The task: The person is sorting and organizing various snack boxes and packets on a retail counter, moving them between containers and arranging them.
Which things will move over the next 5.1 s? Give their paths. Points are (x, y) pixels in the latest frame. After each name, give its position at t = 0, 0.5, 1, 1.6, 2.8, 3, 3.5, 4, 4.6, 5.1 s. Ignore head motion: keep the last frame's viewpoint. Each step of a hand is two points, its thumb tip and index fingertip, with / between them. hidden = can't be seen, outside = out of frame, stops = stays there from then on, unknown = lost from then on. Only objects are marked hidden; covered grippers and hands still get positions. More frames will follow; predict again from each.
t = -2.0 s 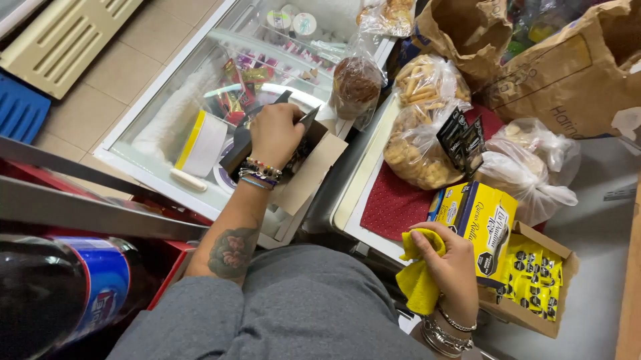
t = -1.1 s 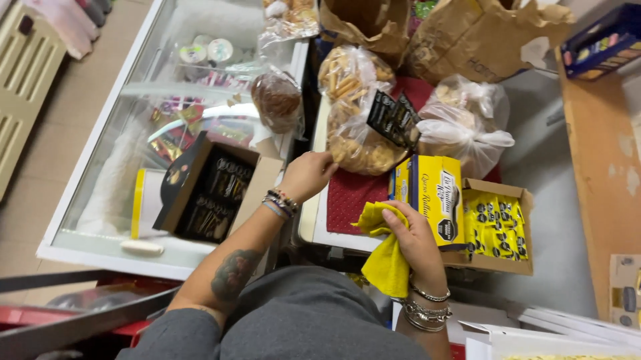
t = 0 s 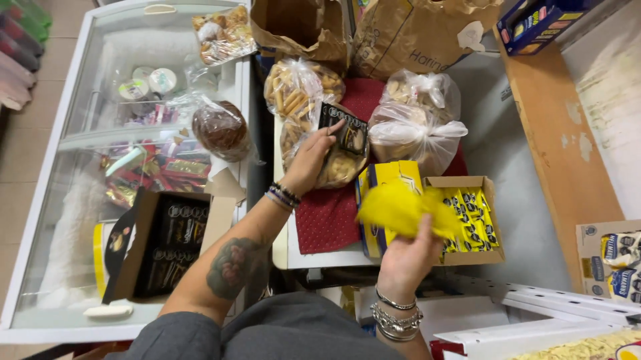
yellow cleaning cloth: (401, 210) (315, 242) (340, 253) (326, 268) (321, 264) (296, 292) (315, 302) (331, 281) (336, 264) (348, 239)
black grated-cheese packet: (340, 128) (334, 194) (318, 258) (287, 268) (285, 258) (270, 250) (178, 231) stops
left hand: (339, 140)/(352, 130) (302, 191)/(318, 182) (309, 238)/(323, 236) (255, 221)/(269, 229) (265, 230)/(298, 226) (243, 244)/(281, 215) (211, 247)/(191, 209) (179, 225)/(149, 221) (281, 192)/(278, 192) (321, 135)/(314, 137)
right hand: (428, 215)/(441, 211) (304, 254)/(304, 236) (318, 258)/(343, 237) (291, 293)/(295, 263) (317, 270)/(312, 259) (295, 300)/(285, 291) (318, 315)/(307, 296) (337, 293)/(323, 270) (338, 272)/(331, 248) (348, 248)/(350, 226)

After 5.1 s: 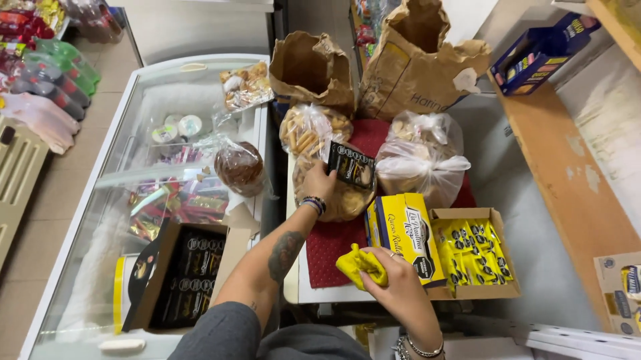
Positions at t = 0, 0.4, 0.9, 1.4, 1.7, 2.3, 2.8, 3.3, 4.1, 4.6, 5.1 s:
yellow cleaning cloth: (361, 266) (369, 241) (326, 280) (322, 298) (319, 297) (310, 297) (339, 284) (374, 255) (381, 264) (365, 262) (362, 267)
black grated-cheese packet: (352, 165) (332, 157) (302, 249) (305, 257) (301, 249) (311, 242) (337, 256) (312, 251) (353, 236) (177, 247) (157, 281)
black grated-cheese packet: hidden hidden (281, 264) (275, 270) (276, 260) (285, 256) (305, 284) (265, 275) (277, 266) (188, 242) (164, 279)
left hand: (333, 170)/(327, 172) (336, 162)/(331, 166) (284, 211)/(294, 218) (263, 233)/(306, 238) (301, 284)/(312, 267) (302, 284)/(321, 273) (308, 292)/(328, 295) (281, 279)/(313, 281) (282, 271)/(285, 268) (205, 255)/(198, 247) (171, 275)/(163, 266)
right hand: (361, 275)/(362, 253) (366, 251)/(372, 236) (319, 281)/(326, 240) (309, 286)/(324, 258) (306, 283)/(321, 260) (301, 312)/(300, 273) (326, 282)/(340, 267) (365, 247)/(379, 235) (355, 257)/(369, 240) (356, 254)/(364, 246) (351, 261)/(359, 251)

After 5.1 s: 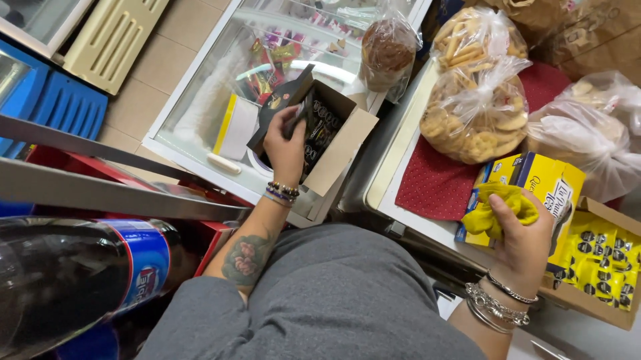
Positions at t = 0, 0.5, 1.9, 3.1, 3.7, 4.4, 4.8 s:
yellow cleaning cloth: (498, 208) (497, 209) (451, 203) (439, 202) (432, 198) (418, 188) (418, 188)
black grated-cheese packet: (298, 118) (299, 143) (315, 133) (308, 119) (309, 122) hidden hidden
black grated-cheese packet: (294, 122) (295, 146) (310, 137) (304, 123) (304, 126) hidden hidden
left hand: (302, 122)/(298, 109) (331, 143)/(310, 155) (308, 124)/(317, 102) (320, 138)/(321, 142) (327, 139)/(323, 148) (299, 186)/(287, 203) (304, 180)/(288, 179)
right hand: (493, 196)/(499, 192) (493, 194)/(500, 184) (421, 205)/(431, 196) (409, 205)/(419, 197) (409, 199)/(422, 191) (404, 144)/(383, 128) (363, 121)/(364, 109)

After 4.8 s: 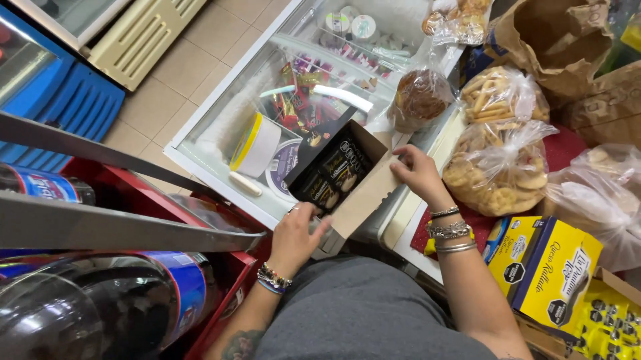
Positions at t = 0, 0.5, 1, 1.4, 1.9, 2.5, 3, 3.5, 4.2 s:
black cardboard grated-cheese display box: (339, 172) (332, 168) (337, 174) (332, 170) (331, 169) (336, 167) (333, 165) stops
black cardboard box flap: (367, 195) (349, 178) (358, 184) (352, 178) (355, 185) (359, 182) (355, 175) (362, 175) (363, 177)
left hand: (332, 221)/(315, 217) (327, 201)/(323, 182) (337, 217)/(334, 207) (323, 227)/(304, 206) (327, 221)/(320, 209) (327, 218)/(329, 209) (331, 214)/(329, 205) stops
right hand: (392, 167)/(393, 155) (406, 172)/(402, 170) (362, 189)/(357, 193) (334, 221)/(318, 197) (315, 223)/(315, 225) (319, 218)/(323, 221) (344, 214)/(326, 187) (343, 193)/(348, 188) (344, 190)/(348, 189)

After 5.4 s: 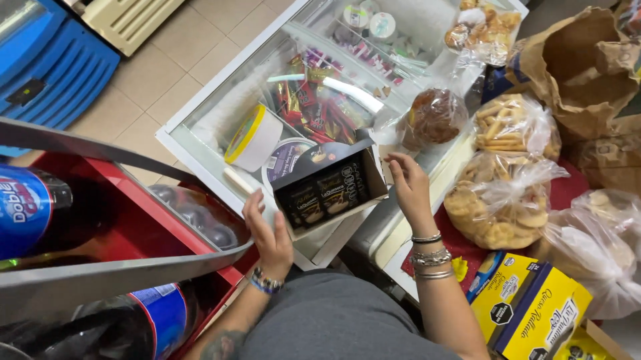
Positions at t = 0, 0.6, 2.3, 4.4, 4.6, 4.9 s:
black cardboard grated-cheese display box: (329, 188) (327, 188) outside outside outside outside
left hand: (278, 212)/(261, 193) (280, 178)/(276, 173) unknown
right hand: (392, 158)/(388, 153) (355, 142)/(363, 124) outside outside outside outside

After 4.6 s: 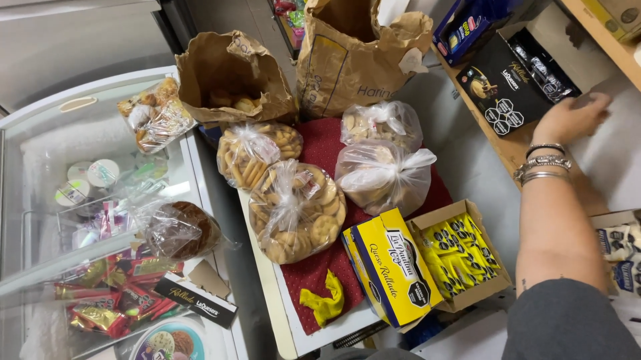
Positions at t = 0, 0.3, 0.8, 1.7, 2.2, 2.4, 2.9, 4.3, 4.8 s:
yellow cleaning cloth: (324, 301) (324, 301) (324, 301) (324, 301) (324, 301) (320, 302) (311, 301) outside outside
black cardboard grated-cheese display box: (521, 80) (518, 74) (508, 77) stops
right hand: (570, 105)/(591, 91) (534, 109)/(542, 96) (521, 112)/(558, 84) (244, 298)/(241, 283) (295, 282)/(298, 270) (326, 316)/(323, 289) (310, 310)/(307, 287) (371, 301)/(416, 242) (381, 290)/(411, 237)

